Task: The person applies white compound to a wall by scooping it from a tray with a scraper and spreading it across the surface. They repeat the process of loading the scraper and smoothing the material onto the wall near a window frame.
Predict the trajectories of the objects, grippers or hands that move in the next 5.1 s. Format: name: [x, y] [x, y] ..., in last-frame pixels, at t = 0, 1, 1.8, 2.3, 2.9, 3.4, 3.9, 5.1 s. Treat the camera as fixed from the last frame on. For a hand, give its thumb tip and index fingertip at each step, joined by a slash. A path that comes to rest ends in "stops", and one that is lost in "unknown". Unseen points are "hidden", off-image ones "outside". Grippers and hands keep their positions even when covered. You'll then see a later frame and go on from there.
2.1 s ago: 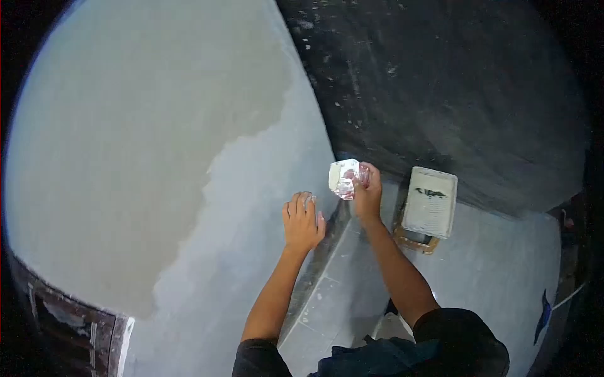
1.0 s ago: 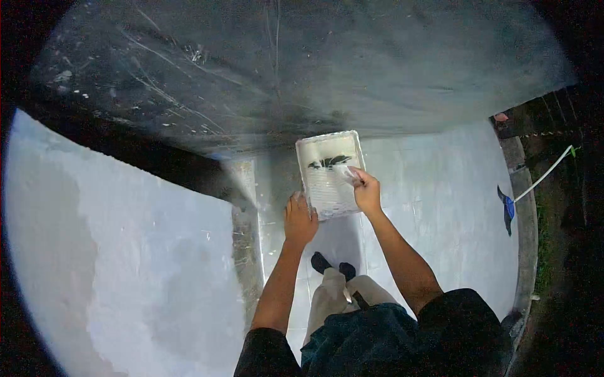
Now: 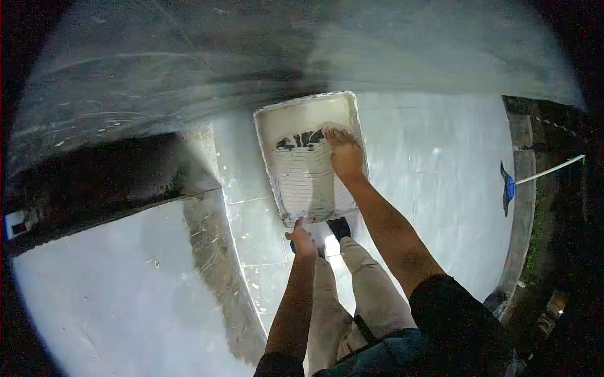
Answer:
red scraper smeared with white compound: [332, 135] [319, 163] [326, 148] [298, 171] [279, 193] [182, 337] outside hidden
left hand: [299, 220]/[295, 224] [291, 212]/[295, 210] [292, 215]/[299, 211] [289, 216]/[296, 211] [264, 228]/[252, 229] [198, 356]/[165, 356] outside outside
right hand: [337, 149]/[326, 130] [320, 174]/[314, 158] [325, 156]/[325, 145] [303, 177]/[301, 167] [289, 191]/[277, 174] [193, 336]/[167, 320] outside unknown

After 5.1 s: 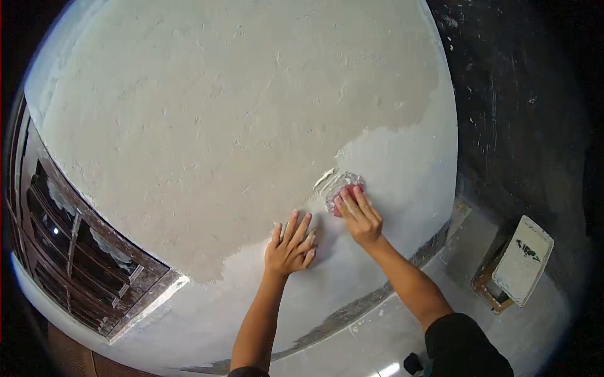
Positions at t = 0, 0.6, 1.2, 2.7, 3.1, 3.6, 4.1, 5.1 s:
red scraper smeared with white compound: [343, 192] [372, 190] [374, 145] [324, 180] [362, 148] [331, 168] [361, 146] [337, 172]
left hand: [313, 246]/[311, 233] [310, 232]/[312, 221] [314, 234]/[317, 223] [313, 237]/[317, 227] unknown
right hand: [347, 208]/[340, 198] [381, 195]/[385, 166] [358, 155]/[356, 141] [327, 186]/[323, 163] [366, 151]/[374, 132] [336, 170]/[331, 148] [362, 147]/[367, 129] [357, 162]/[363, 143]

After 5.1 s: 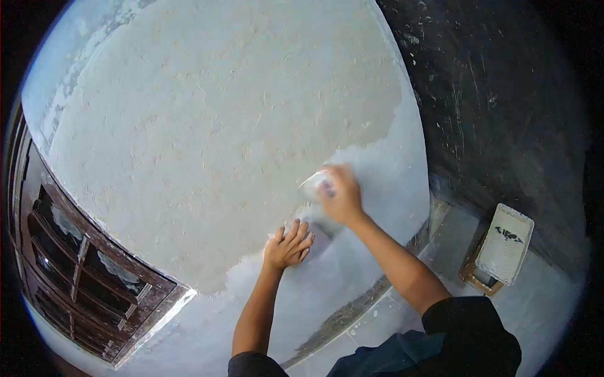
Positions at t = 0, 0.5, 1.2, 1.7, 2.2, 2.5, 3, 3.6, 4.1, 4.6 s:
red scraper smeared with white compound: [318, 186] [358, 170] [346, 165] [373, 177] [464, 196] [503, 193] [538, 216] [517, 229] [518, 222] [516, 219]
left hand: [307, 245]/[309, 235] [306, 243]/[307, 232] [309, 245]/[311, 233] [331, 254]/[334, 242] [437, 232]/[438, 214] [480, 216]/[480, 196] [510, 226]/[511, 210] [488, 240]/[487, 228] [477, 248]/[468, 240] [475, 251]/[464, 251]
right hand: [334, 176]/[337, 160] [348, 175]/[356, 159] [347, 167]/[355, 151] [381, 177]/[388, 160] [470, 195]/[475, 186] [507, 194]/[511, 185] [540, 218]/[542, 210] [517, 232]/[518, 224] [518, 223]/[522, 219] [515, 221]/[517, 217]

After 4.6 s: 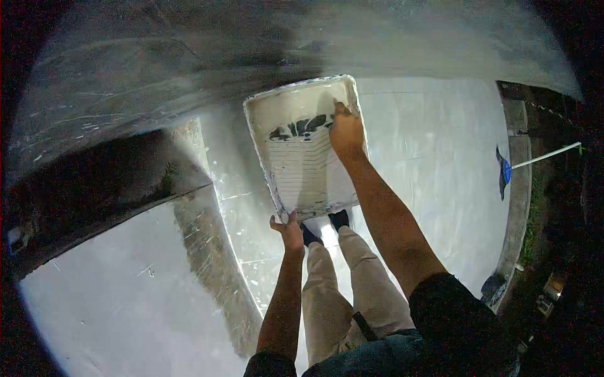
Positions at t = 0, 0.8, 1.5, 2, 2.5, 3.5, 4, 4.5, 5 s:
red scraper smeared with white compound: [338, 112] [330, 123] [324, 152] [272, 177] [142, 364] hidden hidden hidden hidden
left hand: [294, 213]/[276, 215] [297, 216]/[275, 215] [294, 212]/[272, 217] [250, 233]/[209, 230] outside unknown
right hand: [338, 117]/[339, 104] [337, 137]/[326, 121] [329, 157]/[320, 145] [284, 166]/[272, 153] [151, 367]/[118, 345] unknown

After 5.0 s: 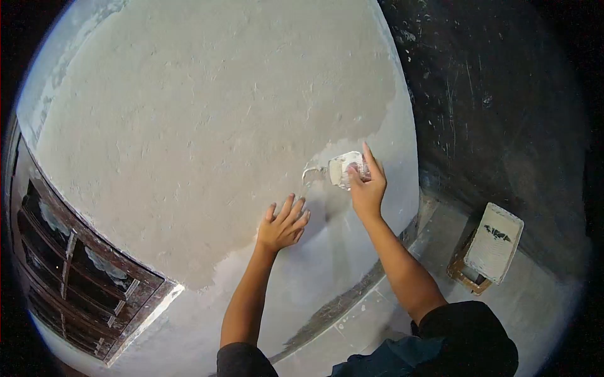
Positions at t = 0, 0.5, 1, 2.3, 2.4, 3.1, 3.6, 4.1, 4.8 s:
red scraper smeared with white compound: [348, 171] [344, 144] [345, 143] [340, 161] [360, 154] [344, 156] [325, 161] [365, 143] [372, 134]
right hand: [353, 170]/[364, 144] [347, 146]/[343, 128] [350, 143]/[352, 124] [344, 161]/[349, 145] [362, 154]/[371, 139] [348, 156]/[353, 139] [331, 160]/[334, 143] [362, 145]/[370, 130] [376, 132]/[387, 117]

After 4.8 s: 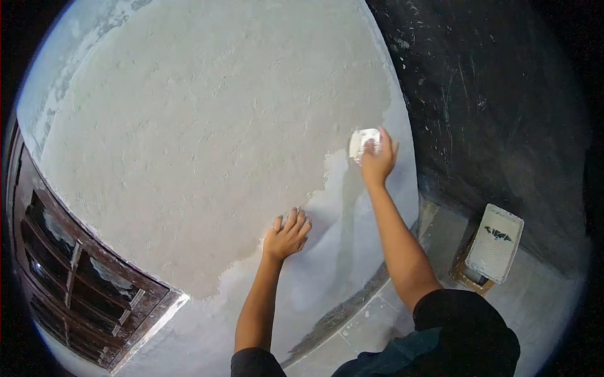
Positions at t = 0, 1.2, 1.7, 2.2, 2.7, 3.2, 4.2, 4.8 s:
red scraper smeared with white compound: [365, 145] [491, 197] [521, 207] [505, 225] [494, 219] [480, 218] [478, 220] [484, 225]
left hand: [302, 232]/[305, 220] [472, 223]/[477, 209] [496, 221]/[498, 210] [477, 235]/[477, 224] [471, 246]/[463, 239] [464, 247]/[452, 253] [463, 246]/[454, 250] [464, 231]/[454, 233]
right hand: [370, 143]/[380, 129] [495, 197]/[497, 190] [520, 209]/[522, 202] [507, 229]/[508, 222] [495, 222]/[494, 216] [482, 224]/[479, 215] [480, 226]/[476, 219] [488, 226]/[486, 222]

